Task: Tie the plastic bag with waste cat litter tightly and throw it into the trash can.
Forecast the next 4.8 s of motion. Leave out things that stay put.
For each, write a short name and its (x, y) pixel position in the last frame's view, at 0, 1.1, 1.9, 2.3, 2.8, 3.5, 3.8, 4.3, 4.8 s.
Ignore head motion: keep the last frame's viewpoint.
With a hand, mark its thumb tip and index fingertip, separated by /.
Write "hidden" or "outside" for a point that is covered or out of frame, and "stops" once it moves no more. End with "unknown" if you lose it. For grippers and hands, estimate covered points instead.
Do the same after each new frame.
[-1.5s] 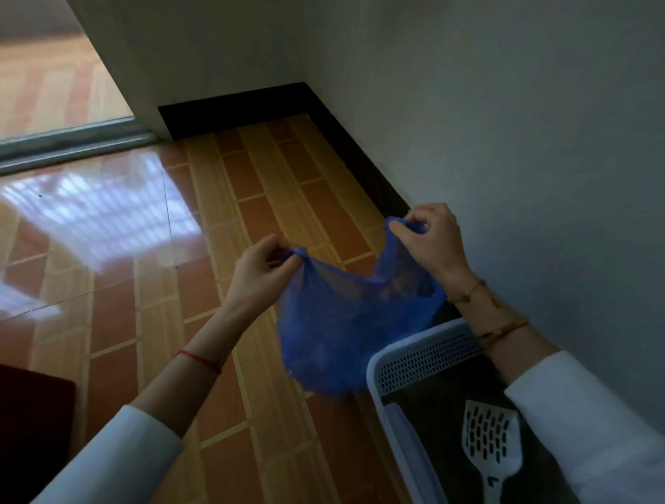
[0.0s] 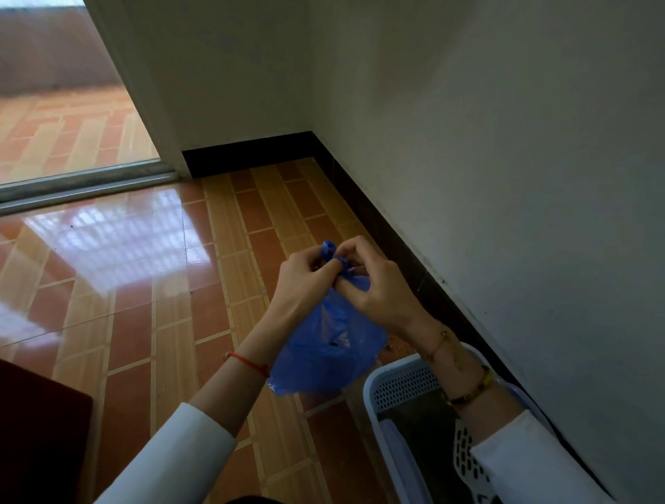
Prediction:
blue plastic waste bag: (327, 338) (332, 341) (322, 345) (327, 334) (328, 354) (331, 346) (338, 355) (332, 357) (322, 342)
left hand: (338, 258)/(347, 261) (328, 274)/(336, 268) (323, 267)/(330, 286) (266, 281)/(278, 280) (226, 332)/(235, 329) (284, 284)/(300, 283) (328, 306)/(344, 288) (333, 318)/(337, 305) (302, 304)/(302, 302)
right hand: (330, 277)/(333, 257) (340, 261)/(352, 243) (332, 276)/(344, 281) (387, 295)/(388, 302) (412, 347)/(412, 352) (383, 289)/(375, 294) (336, 315)/(330, 290) (333, 323)/(321, 307) (346, 303)/(343, 295)

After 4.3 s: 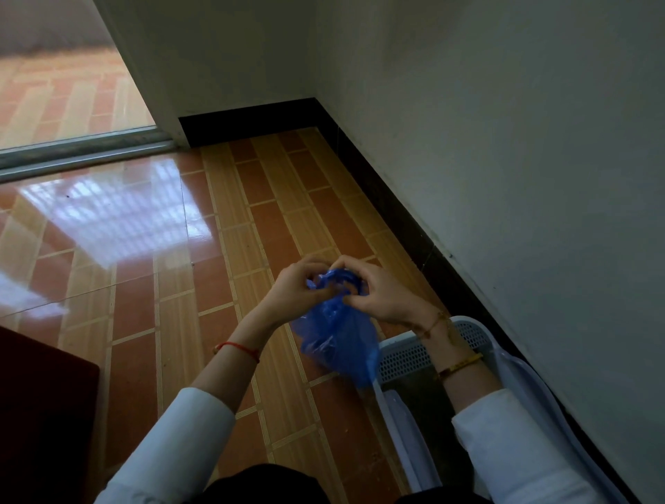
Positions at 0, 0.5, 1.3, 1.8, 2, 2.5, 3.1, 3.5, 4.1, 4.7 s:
blue plastic waste bag: (339, 328) (330, 319) (304, 251) outside hidden hidden outside outside outside outside
left hand: (340, 290)/(344, 277) (309, 276)/(308, 273) outside unknown
right hand: (341, 295)/(329, 278) (353, 275)/(350, 267) outside unknown

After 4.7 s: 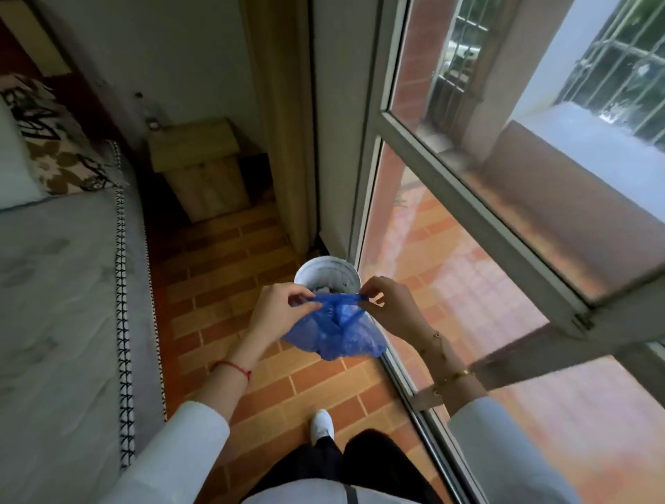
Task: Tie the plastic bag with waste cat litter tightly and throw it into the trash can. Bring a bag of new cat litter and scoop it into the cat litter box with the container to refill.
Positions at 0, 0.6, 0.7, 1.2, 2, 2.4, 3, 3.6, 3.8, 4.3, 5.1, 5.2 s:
blue plastic waste bag: (336, 326) (328, 275) (328, 274) (322, 298) (324, 306) (324, 306) (324, 306) (324, 306) (324, 306) hidden hidden hidden
left hand: (321, 305)/(315, 297) (313, 232)/(311, 228) (315, 234)/(313, 230) (316, 273)/(314, 271) (293, 216)/(289, 210) (280, 194)/(278, 184) (297, 166)/(300, 154) (340, 200)/(357, 192) (363, 239)/(385, 235) (407, 409)/(439, 427) unknown
right hand: (363, 301)/(363, 296) (342, 230)/(343, 228) (340, 233)/(341, 230) (334, 268)/(334, 269) (331, 219)/(333, 215) (340, 188)/(342, 179) (361, 172)/(368, 160) (386, 256)/(412, 250) (395, 319)/(428, 322) outside unknown

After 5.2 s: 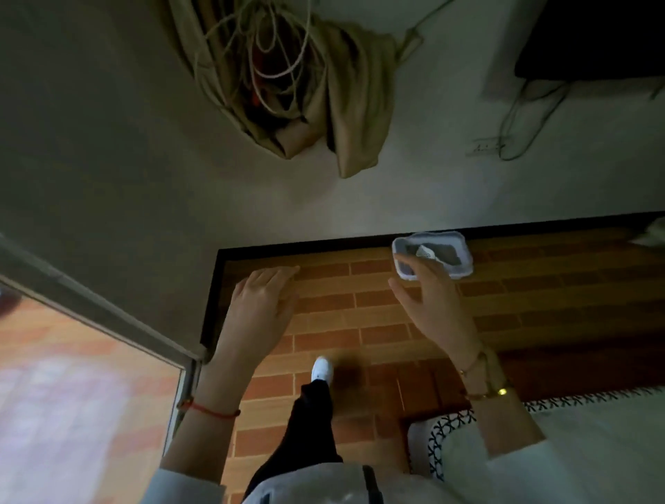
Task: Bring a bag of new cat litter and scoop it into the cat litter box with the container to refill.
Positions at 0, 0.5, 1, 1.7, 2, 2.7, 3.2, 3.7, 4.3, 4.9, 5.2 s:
left hand: (293, 292)/(295, 267) (391, 169)/(397, 159) (488, 149)/(499, 141) outside outside outside outside outside outside outside outside
right hand: (389, 280)/(394, 255) (458, 196)/(464, 183) (552, 178)/(568, 171) outside outside outside outside outside outside outside outside

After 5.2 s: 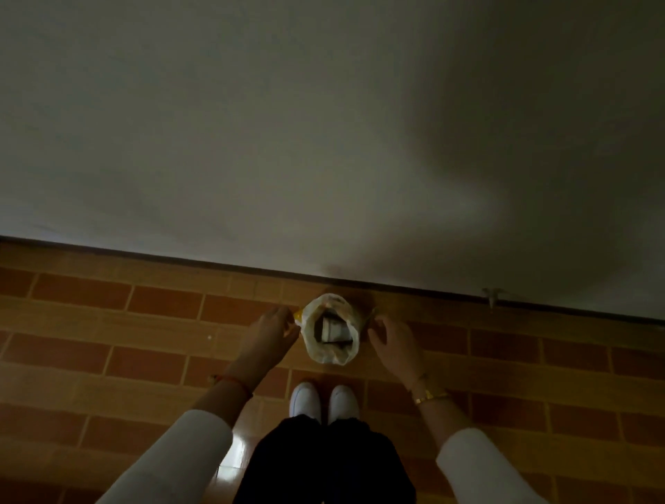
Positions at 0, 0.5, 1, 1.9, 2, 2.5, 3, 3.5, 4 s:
pale yellow bag of cat litter: (329, 329) (328, 330) (328, 333) outside outside outside hidden hidden outside
patterned paper cup: (335, 330) (335, 330) (330, 334) outside outside hidden hidden hidden hidden
left hand: (299, 330)/(291, 324) (309, 333)/(298, 338) (290, 328)/(284, 340) unknown
right hand: (367, 329)/(372, 326) (348, 330)/(362, 325) (361, 322)/(361, 332) outside outside unknown

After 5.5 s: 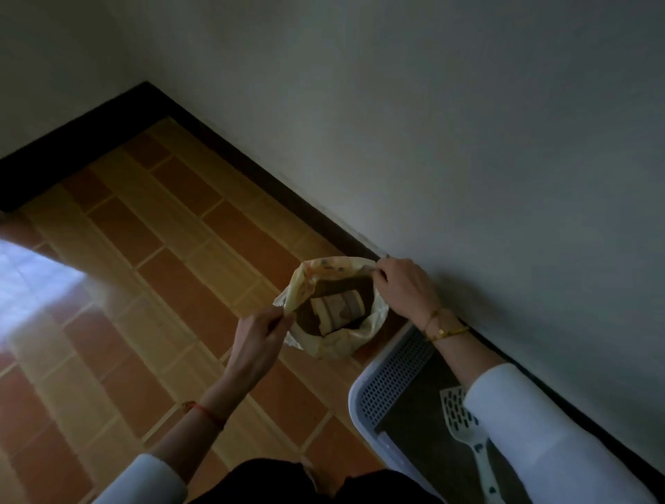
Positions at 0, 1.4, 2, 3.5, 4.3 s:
pale yellow bag of cat litter: (332, 307) (342, 335) (346, 341) (355, 350) (348, 343)
patterned paper cup: (338, 310) (338, 317) (344, 338) (469, 378) (345, 333)
left hand: (291, 314)/(293, 335) (322, 356)/(318, 371) (320, 358)/(323, 373) (330, 368)/(332, 380) (327, 367)/(326, 378)
right hand: (376, 267)/(379, 284) (334, 337)/(352, 288) (344, 345)/(363, 317) (460, 403)/(479, 359) (335, 353)/(354, 310)

